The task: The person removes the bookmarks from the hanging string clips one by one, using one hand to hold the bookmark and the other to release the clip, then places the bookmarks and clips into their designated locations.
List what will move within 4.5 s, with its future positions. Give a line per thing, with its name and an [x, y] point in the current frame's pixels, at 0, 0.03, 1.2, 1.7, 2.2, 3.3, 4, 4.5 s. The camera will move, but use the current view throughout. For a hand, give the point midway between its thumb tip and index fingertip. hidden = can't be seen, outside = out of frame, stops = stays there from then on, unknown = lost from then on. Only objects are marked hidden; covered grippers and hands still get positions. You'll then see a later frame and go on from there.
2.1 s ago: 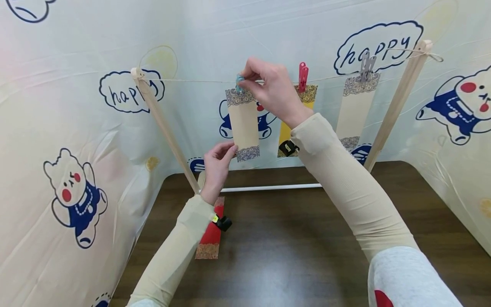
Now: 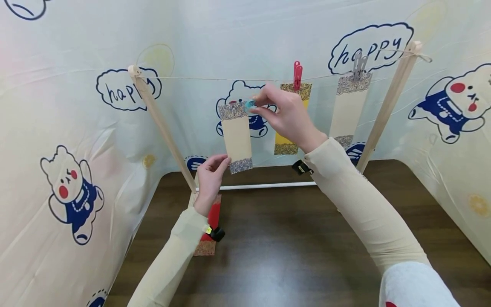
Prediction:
cream bookmark with patterned ends: [237, 137] [237, 138] [240, 150] [242, 155] [244, 161] [247, 172] [240, 182] [239, 188]
blue clothespin: [250, 106] [250, 106] [269, 130] [278, 136] [285, 142] [297, 157] [307, 168] [313, 173]
left hand: [222, 157] [222, 157] [224, 170] [226, 175] [228, 180] [229, 190] [222, 199] [220, 207]
right hand: [246, 108] [247, 109] [265, 133] [273, 140] [278, 147] [292, 161] [300, 172] [306, 176]

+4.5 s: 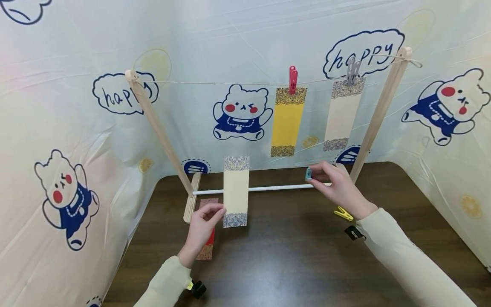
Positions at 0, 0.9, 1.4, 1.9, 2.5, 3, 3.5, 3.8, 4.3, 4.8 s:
cream bookmark with patterned ends: [236, 191] [232, 206] [229, 212] [223, 216] [220, 221] [217, 225] [213, 226] [211, 227] stops
blue clothespin: [309, 175] [320, 188] [324, 194] [329, 201] [333, 205] [334, 206] [333, 206] [333, 208] stops
left hand: [217, 210] [215, 224] [212, 229] [207, 233] [203, 236] [199, 240] [196, 240] [194, 239] [192, 239] [190, 239]
right hand: [302, 178] [314, 193] [318, 199] [323, 205] [326, 210] [327, 211] [326, 211] [325, 212] [327, 214] [327, 216]

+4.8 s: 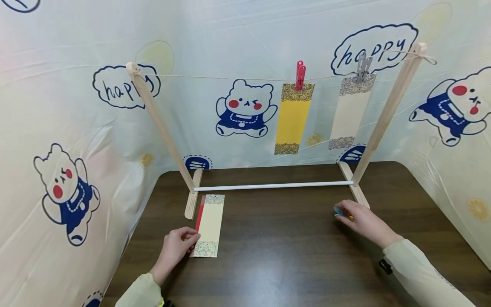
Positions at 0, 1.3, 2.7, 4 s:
blue clothespin: [338, 211] [338, 219] [342, 221] [342, 221]
left hand: [191, 236] [197, 227] [220, 214] [240, 193]
right hand: [330, 215] [329, 218] [322, 192] [313, 159]

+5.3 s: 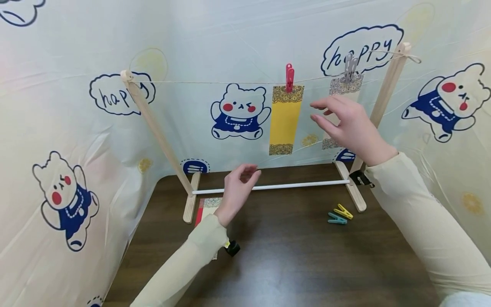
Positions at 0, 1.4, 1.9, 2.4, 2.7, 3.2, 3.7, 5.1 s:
left hand: [252, 169] [263, 141] [267, 139] [267, 138] [268, 139] [267, 139] [266, 138] [262, 144]
right hand: [305, 113] [291, 70] [287, 71] [285, 70] [282, 70] [281, 73] [281, 76] [284, 85]

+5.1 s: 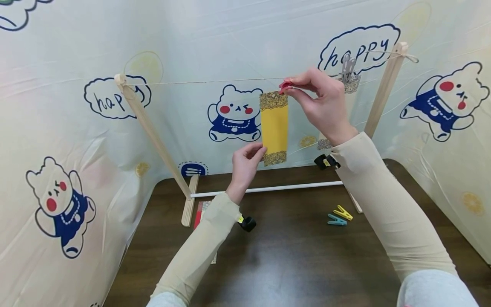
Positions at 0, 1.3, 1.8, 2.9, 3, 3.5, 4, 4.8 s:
yellow bookmark with patterned ends: [275, 129] [270, 151] [272, 157] [270, 171] [270, 173] [266, 180] [265, 185] [264, 192]
red clothespin: [285, 87] [293, 122] [297, 129] [300, 145] [300, 147] [302, 153] [302, 159] [305, 171]
left hand: [259, 146] [254, 167] [256, 174] [254, 187] [253, 189] [250, 195] [249, 200] [247, 207]
right hand: [281, 87] [289, 124] [293, 132] [294, 149] [295, 150] [297, 155] [297, 163] [299, 174]

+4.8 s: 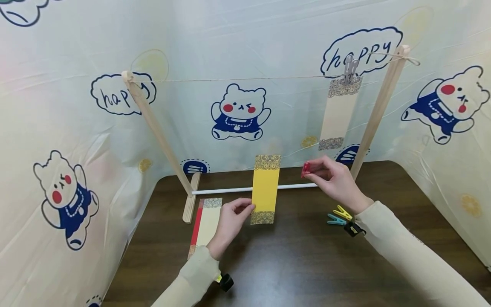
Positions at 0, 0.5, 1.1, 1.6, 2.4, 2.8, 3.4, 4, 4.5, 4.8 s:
yellow bookmark with patterned ends: [265, 190] [257, 196] [248, 200] [242, 205] [235, 211] [230, 216] [223, 222] [220, 226] [218, 226] [216, 227]
red clothespin: [306, 170] [307, 177] [311, 185] [314, 190] [320, 195] [322, 198] [323, 203] [321, 208] stops
left hand: [248, 205] [241, 211] [232, 216] [227, 221] [220, 227] [215, 230] [208, 234] [204, 236] [201, 237] [199, 237]
right hand: [300, 173] [301, 180] [304, 190] [307, 195] [313, 200] [315, 203] [315, 208] [313, 212] stops

